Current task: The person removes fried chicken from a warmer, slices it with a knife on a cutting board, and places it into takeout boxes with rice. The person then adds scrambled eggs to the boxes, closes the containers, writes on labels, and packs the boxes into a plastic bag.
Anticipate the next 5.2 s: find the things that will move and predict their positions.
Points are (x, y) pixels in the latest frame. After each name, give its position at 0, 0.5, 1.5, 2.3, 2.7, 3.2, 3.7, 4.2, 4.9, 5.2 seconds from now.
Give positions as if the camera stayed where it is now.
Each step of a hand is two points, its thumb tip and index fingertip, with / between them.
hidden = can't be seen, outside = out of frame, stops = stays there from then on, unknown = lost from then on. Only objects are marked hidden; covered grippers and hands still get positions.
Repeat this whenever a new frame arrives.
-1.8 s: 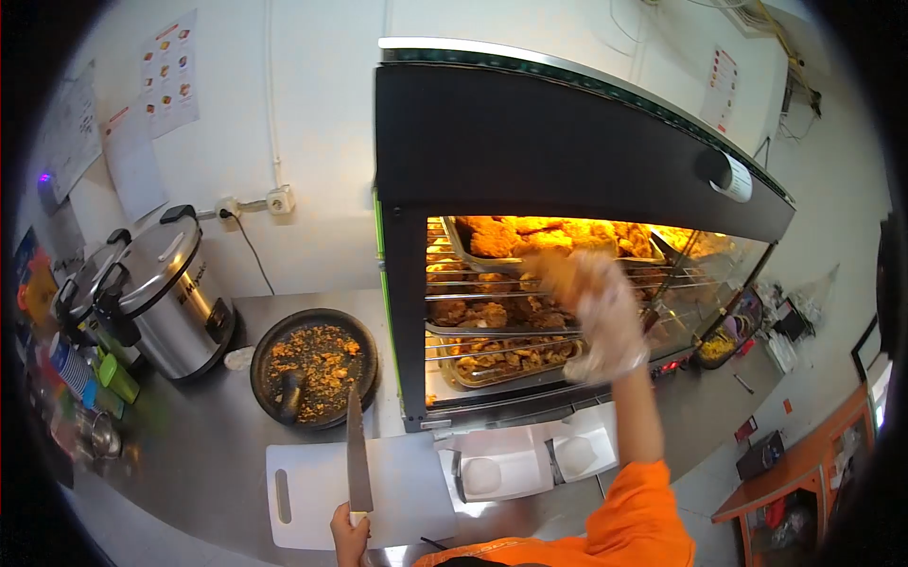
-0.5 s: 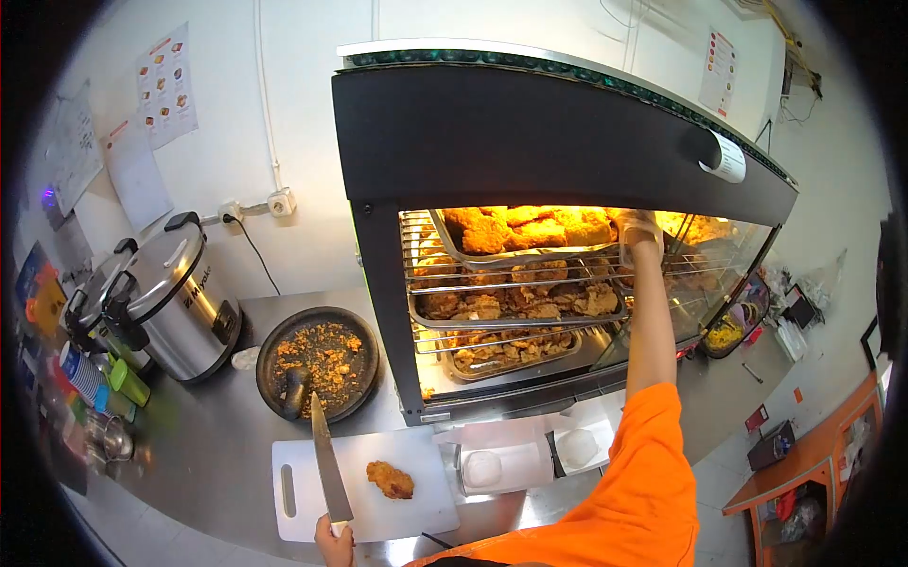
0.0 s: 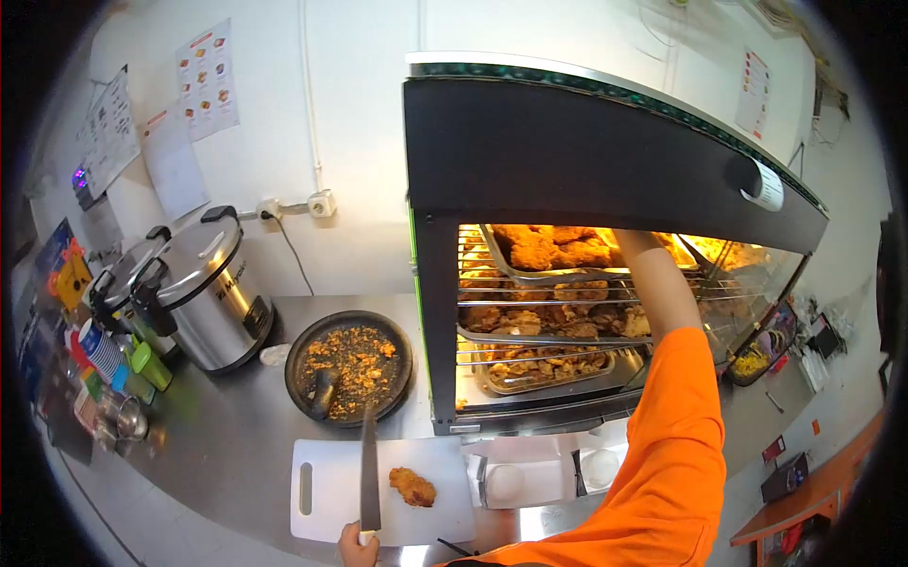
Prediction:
kitchen knife with white handle: (369, 485) (413, 510) (405, 507) (402, 505) (400, 504) (380, 506) (381, 527) (387, 524) (402, 532) (396, 533)
fried chicken cutlet: hidden hidden hidden (626, 240) (536, 354) (415, 509) (415, 501) stops
left hand: (374, 536)/(365, 522) (406, 554)/(401, 540) (402, 550)/(395, 536) (404, 547)/(395, 534) (401, 534)/(392, 528) (373, 537)/(368, 539) (374, 542)/(368, 543) (376, 544)/(371, 542) (396, 549)/(390, 547) (389, 552)/(386, 551)
right hand: (604, 186)/(612, 170) (617, 183)/(589, 176) (558, 182)/(570, 165) (587, 190)/(592, 181) (565, 338)/(560, 320) (431, 509)/(440, 507) (393, 475)/(387, 449) (383, 466)/(384, 435) (388, 466)/(389, 437) (394, 468)/(393, 441)

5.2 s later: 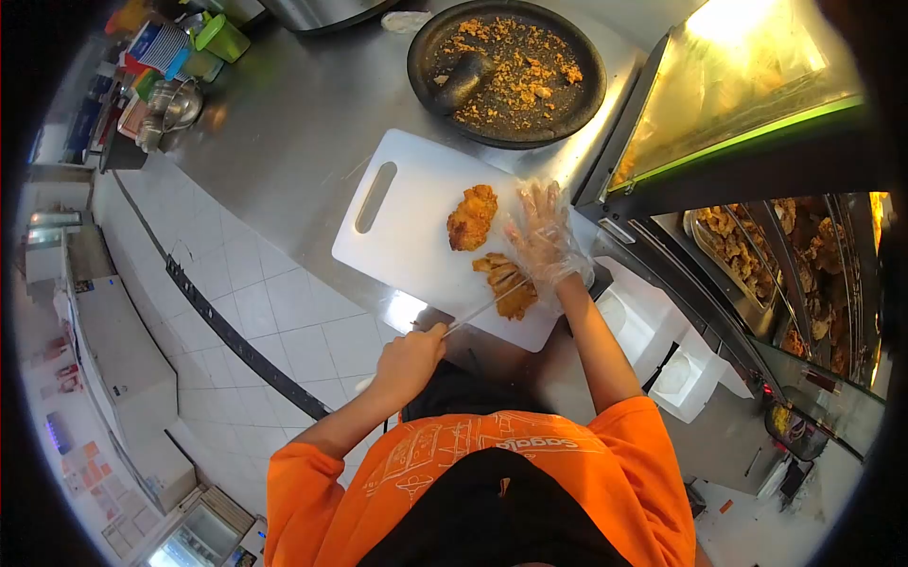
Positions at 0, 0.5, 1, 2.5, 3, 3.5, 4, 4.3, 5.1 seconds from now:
kitchen knife with white handle: (463, 320) (469, 322) (483, 315) (464, 333) (568, 376) (381, 291) (444, 296) (438, 300) (454, 296)
fried chicken cutlet: (472, 217) (472, 217) (472, 217) (472, 217) (472, 217) (471, 215) (508, 290) stops
fried chicken cutlet: (506, 285) (506, 285) (506, 285) (503, 271) (636, 349) stops
left hand: (440, 343)/(435, 338) (448, 346)/(442, 342) (464, 337)/(457, 329) (459, 345)/(455, 359) (521, 396)/(512, 386) (382, 342)/(383, 356) (417, 333)/(409, 336) (423, 313)/(413, 310) (436, 309)/(424, 306)
right hand: (507, 228)/(525, 191) (517, 225)/(534, 186) (523, 236)/(541, 196) (492, 307)/(495, 257) (618, 365)/(664, 346) (468, 243)/(456, 230) (498, 309)/(523, 284) (521, 244)/(538, 205) (514, 239)/(536, 204)

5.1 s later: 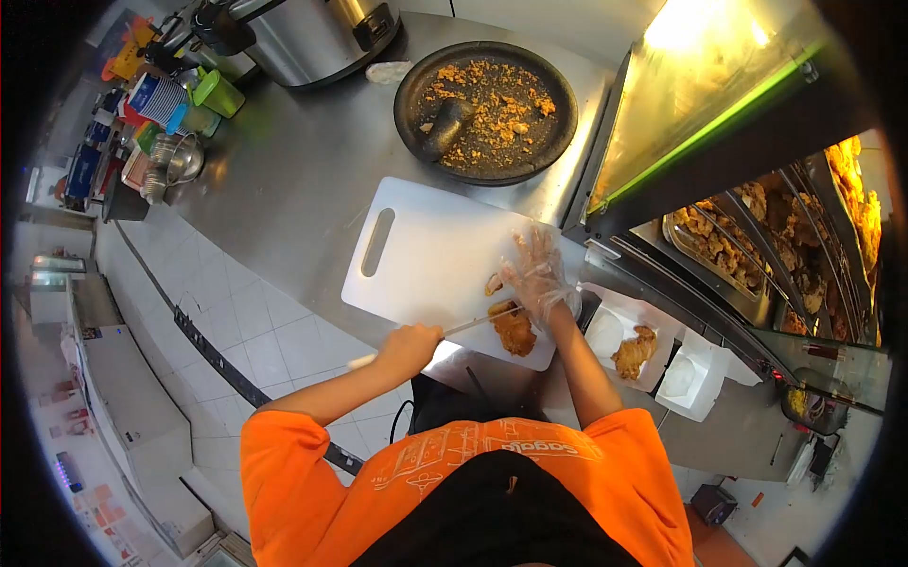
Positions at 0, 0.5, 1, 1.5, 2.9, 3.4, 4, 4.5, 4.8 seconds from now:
kitchen knife with white handle: (457, 327) (461, 342) (463, 350) (470, 351) (474, 371) (459, 361) (428, 334) (430, 337) (418, 335)
fried chicken cutlet: (511, 322) (511, 321) (510, 323) (510, 323) (510, 323) (499, 321) (502, 318) (510, 314) (497, 307)
left hand: (442, 341)/(430, 340) (445, 357)/(437, 353) (443, 357)/(436, 355) (453, 361)/(445, 354) (455, 382)/(455, 373) (448, 388)/(442, 386) (440, 368)/(432, 379) (443, 369)/(436, 378) (430, 364)/(422, 376)
right hand: (507, 269)/(524, 234) (509, 282)/(526, 245) (525, 297)/(545, 265) (535, 294)/(557, 266) (532, 323)/(554, 289) (501, 387)/(488, 354) (498, 378)/(483, 366) (516, 369)/(507, 362) (500, 353)/(491, 314)

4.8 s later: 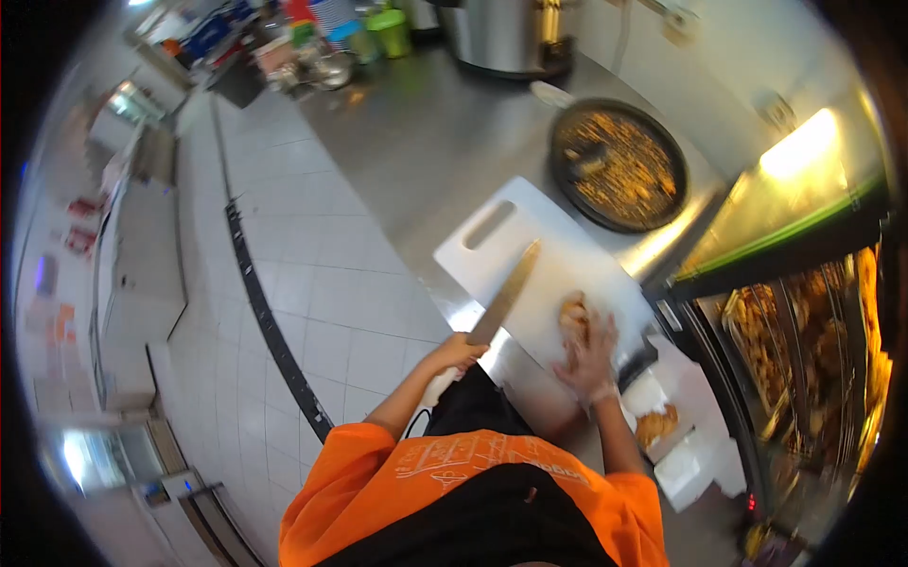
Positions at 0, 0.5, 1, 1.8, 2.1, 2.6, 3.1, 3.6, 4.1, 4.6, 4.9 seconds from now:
kitchen knife with white handle: (492, 318) (550, 363) (559, 362) (548, 361) (607, 430) (601, 418) (567, 303) (576, 329) (617, 188) (637, 210) (637, 210)
fried chicken cutlet: (575, 323) (592, 307) (601, 297) (602, 302) (671, 425) (692, 476) (683, 481) stops
left hand: (490, 348)/(476, 356) (552, 384)/(540, 389) (560, 384)/(544, 390) (542, 383)/(530, 387) (598, 440)/(592, 429) (564, 428)/(556, 416) (547, 311)/(514, 311) (544, 366)/(540, 370) (591, 230)/(587, 195) (664, 195)/(655, 160) (667, 147)/(665, 125)
right hand: (558, 365)/(570, 325) (570, 333)/(599, 303) (574, 322)/(599, 284) (601, 330)/(618, 310) (673, 437)/(697, 434) (698, 476)/(703, 468) (565, 344)/(613, 336) (564, 311)/(620, 296) (670, 172)/(687, 157) (659, 182)/(680, 184) (627, 295)/(675, 267)

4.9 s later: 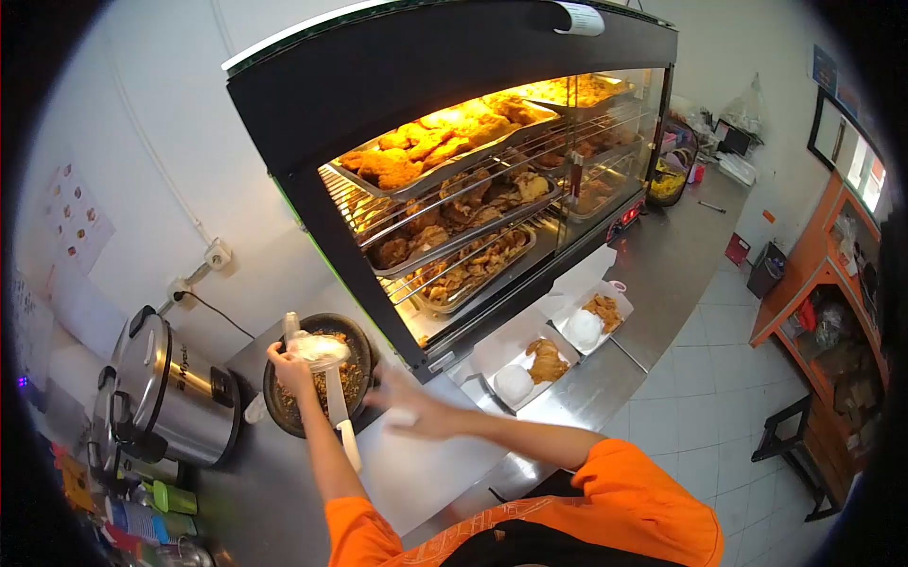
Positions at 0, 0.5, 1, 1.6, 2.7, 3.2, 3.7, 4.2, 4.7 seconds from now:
fried chicken cutlet: (604, 312) (604, 312) (604, 312) (604, 312) (602, 317) (698, 288) (718, 226) (718, 205) (718, 205)
fried chicken cutlet: (546, 360) (546, 360) (546, 360) (546, 360) (539, 367) (646, 307) (688, 247) hidden hidden
orange and white takeout box with rice: (526, 369) (526, 369) (526, 369) (526, 369) (526, 369) (640, 301) (683, 243) (683, 214) (683, 214)
orange and white takeout box with rice: (592, 316) (592, 316) (592, 316) (592, 316) (584, 327) (682, 295) (707, 233) (707, 211) (707, 211)
sliding glass warmer door: (610, 145) (618, 143) (538, 184) (469, 203) (539, 186) stops
white paper order slip: (580, 18) (580, 18) (580, 18) (580, 18) hidden hidden hidden (715, 146) (708, 193)
left hand: (297, 350)/(281, 345) (303, 390)/(279, 386) (324, 386)/(306, 377) (287, 362)/(254, 355) (487, 368)/(480, 388) (609, 285)/(601, 300) (670, 228)/(666, 246) (724, 155)/(719, 146) (703, 185)/(703, 191)
right hand: (389, 432)/(368, 391) (576, 189)/(580, 189) (474, 259)/(480, 255) (405, 344)/(418, 307) (610, 300)/(611, 312) (706, 277)/(704, 289) (720, 220)/(719, 229) (715, 205)/(711, 201) (688, 157)/(684, 154)

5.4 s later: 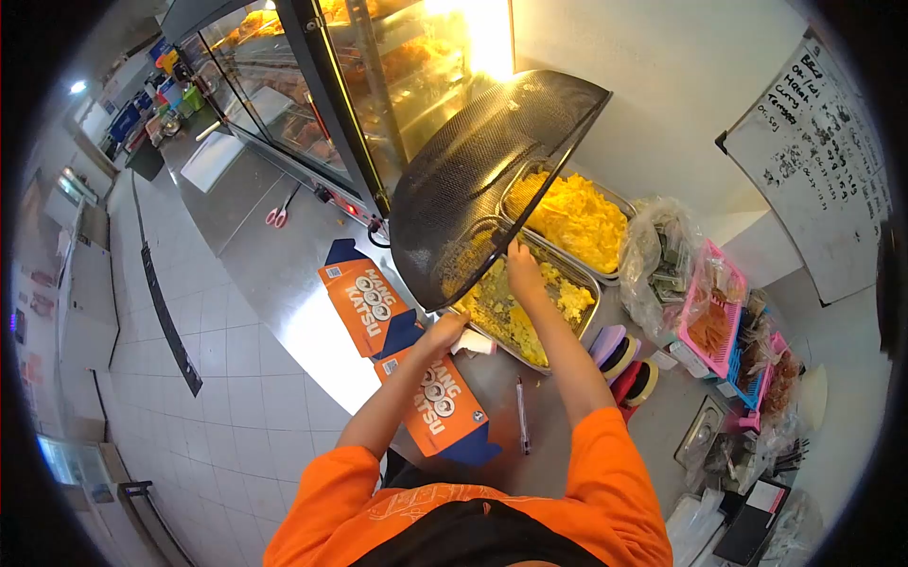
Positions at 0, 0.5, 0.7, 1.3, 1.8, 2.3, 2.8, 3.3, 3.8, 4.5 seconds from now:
white paper order slip: (474, 342) (479, 342) (480, 342) (477, 342) (360, 433) (438, 362) (366, 360) (464, 355) (445, 399) (468, 342)
black serving scoop: (502, 244) (507, 271) (509, 282) (514, 315) (545, 354) (436, 458) (442, 369) (471, 412) (551, 402) (476, 306)
left hand: (470, 313)/(475, 329) (471, 314)/(473, 326) (471, 311)/(473, 320) (472, 311)/(476, 327) (361, 408)/(373, 417) (440, 390)/(447, 362) (368, 384)/(367, 359) (440, 402)/(456, 391) (470, 387)/(456, 397) (470, 311)/(462, 317)
right hand: (514, 263)/(514, 237) (480, 288)/(472, 266) (483, 305)/(473, 280) (521, 332)/(517, 306) (557, 339)/(549, 349) (450, 467)/(437, 447) (442, 401)/(455, 370) (451, 427)/(482, 405) (551, 418)/(568, 386) (491, 324)/(477, 294)

